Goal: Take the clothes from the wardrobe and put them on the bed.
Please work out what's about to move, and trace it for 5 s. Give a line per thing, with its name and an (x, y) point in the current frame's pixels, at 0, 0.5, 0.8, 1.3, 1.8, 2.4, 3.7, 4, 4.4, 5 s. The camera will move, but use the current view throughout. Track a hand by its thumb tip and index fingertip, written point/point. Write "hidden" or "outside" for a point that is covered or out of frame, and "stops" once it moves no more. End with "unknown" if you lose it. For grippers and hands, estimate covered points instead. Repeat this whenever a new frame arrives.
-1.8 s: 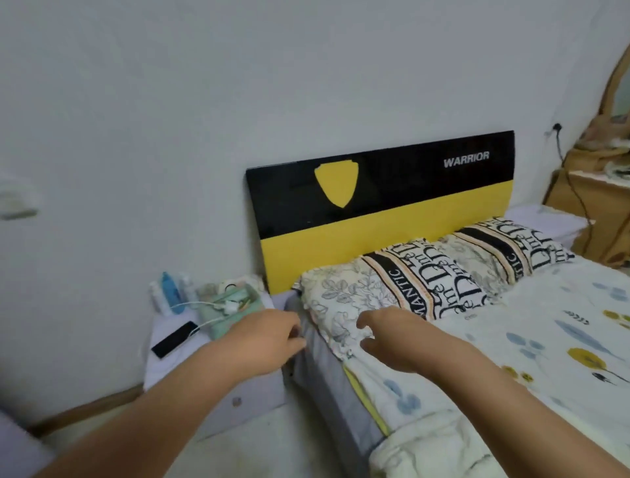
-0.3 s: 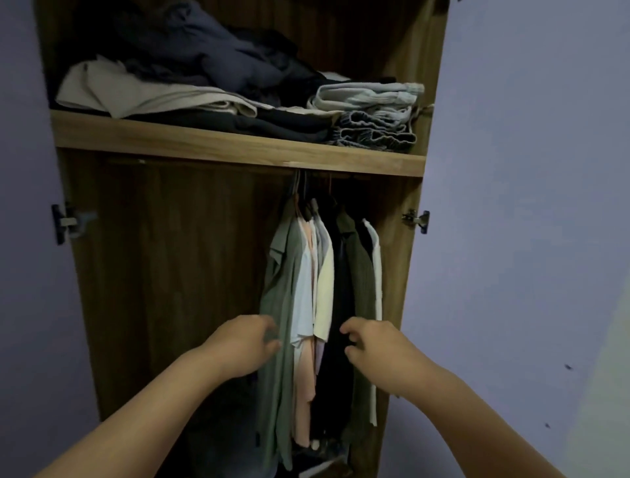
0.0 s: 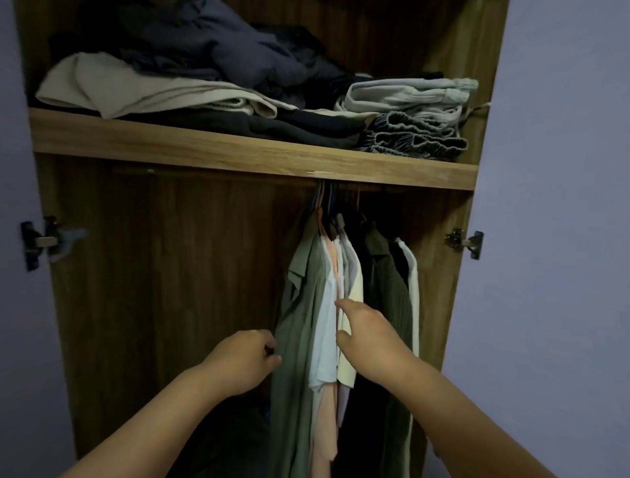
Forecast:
green shirt on blue hanger: (297, 345) (297, 345) (293, 325) (282, 304) (305, 317) (371, 379) hidden hidden hidden hidden
left hand: (283, 352)/(281, 337) (268, 294)/(265, 284) (254, 273)/(255, 266) (239, 264)/(243, 259) (246, 234)/(252, 230) (318, 267)/(318, 256) unknown
right hand: (338, 323)/(333, 294) (296, 272)/(304, 240) (288, 252)/(298, 229) (280, 235)/(284, 217) (301, 253)/(299, 228) (397, 359)/(374, 321) unknown

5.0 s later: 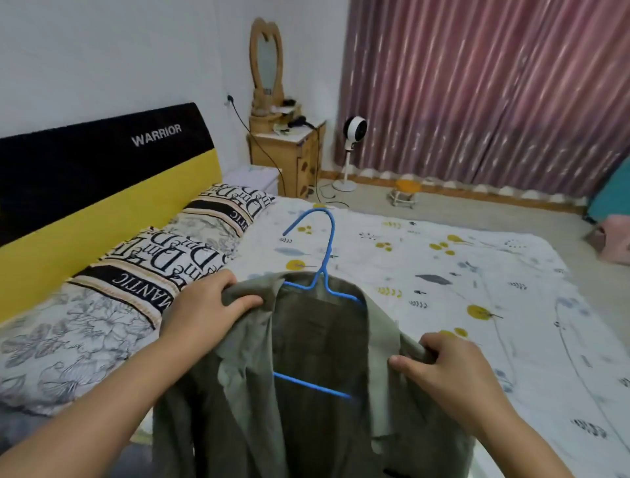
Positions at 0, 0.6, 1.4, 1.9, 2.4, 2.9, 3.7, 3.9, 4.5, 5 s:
green shirt on blue hanger: (310, 394) (337, 323) (329, 366) (310, 365) stops
left hand: (260, 292)/(237, 296) (304, 263)/(298, 265) (315, 335)/(308, 331) (301, 314)/(299, 319) (193, 296)/(195, 294) outside unknown
right hand: (388, 355)/(433, 371) (383, 288)/(398, 289) (352, 338)/(354, 336) (341, 318)/(338, 318) (229, 296)/(225, 293) outside unknown

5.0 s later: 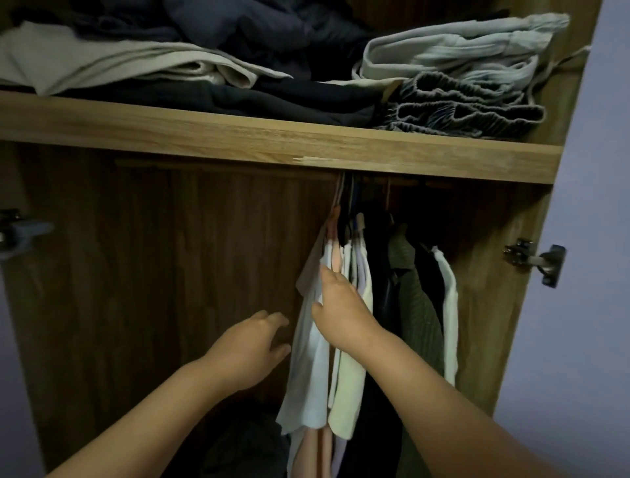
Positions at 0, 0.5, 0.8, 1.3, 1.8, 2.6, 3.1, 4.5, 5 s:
white printed T-shirt on pink hanger: (308, 355) (280, 342) (273, 321) (305, 317) (374, 468) hidden hidden hidden hidden
left hand: (295, 340)/(297, 310) (262, 298)/(263, 273) (238, 278)/(244, 256) (264, 257)/(272, 246) (320, 282)/(330, 252) unknown
right hand: (314, 297)/(320, 257) (283, 256)/(296, 252) (287, 243)/(292, 235) (317, 277)/(309, 260) outside/(397, 445) unknown

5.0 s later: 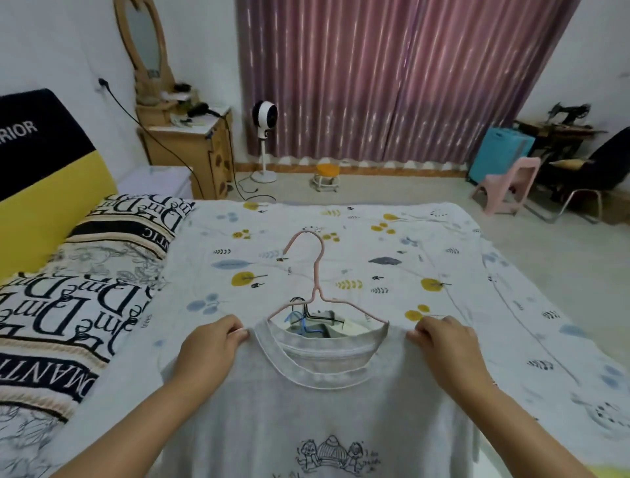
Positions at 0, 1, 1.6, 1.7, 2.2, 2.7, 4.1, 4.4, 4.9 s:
white printed T-shirt on pink hanger: (325, 419) (311, 390) (271, 395) stops
left hand: (243, 326)/(240, 335) (278, 370)/(270, 353) (233, 338)/(229, 336) (209, 340)/(204, 338) outside unknown
right hand: (409, 331)/(418, 343) (349, 362)/(347, 357) (305, 331)/(304, 331) (282, 325)/(281, 324) outside unknown

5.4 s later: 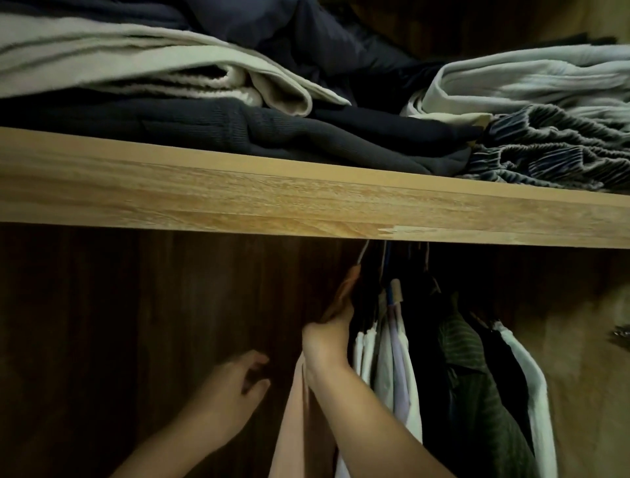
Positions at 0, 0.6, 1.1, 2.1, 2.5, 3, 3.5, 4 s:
peach blazer on light blue hanger: (300, 414) (306, 373) (358, 456) hidden hidden hidden hidden hidden
left hand: (273, 374)/(277, 346) (264, 364)/(274, 346) (304, 336)/(313, 323) unknown
right hand: (307, 326)/(339, 294) (311, 339)/(318, 283) outside/(361, 406) unknown

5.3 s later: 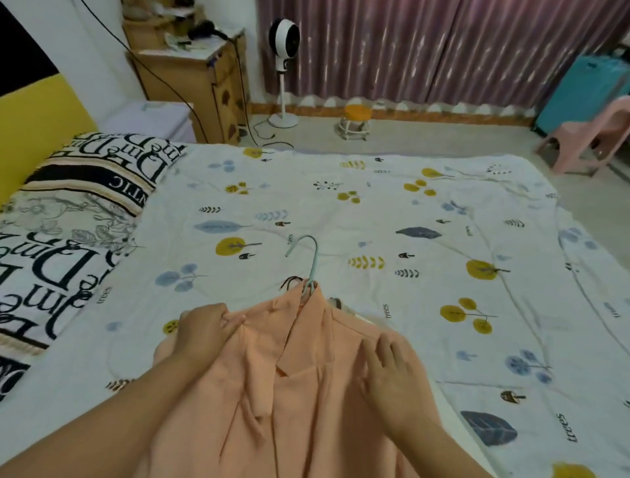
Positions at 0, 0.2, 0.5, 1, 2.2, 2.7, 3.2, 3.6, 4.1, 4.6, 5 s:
peach blazer on light blue hanger: (295, 394) (300, 400) (292, 411) (282, 426) hidden hidden hidden hidden hidden hidden hidden
left hand: (241, 312)/(220, 325) (248, 329)/(238, 331) (263, 383)/(251, 378) (236, 364)/(235, 349) unknown
right hand: (361, 400)/(370, 373) (346, 380)/(356, 354) (345, 384)/(350, 359) (322, 356)/(313, 347) unknown

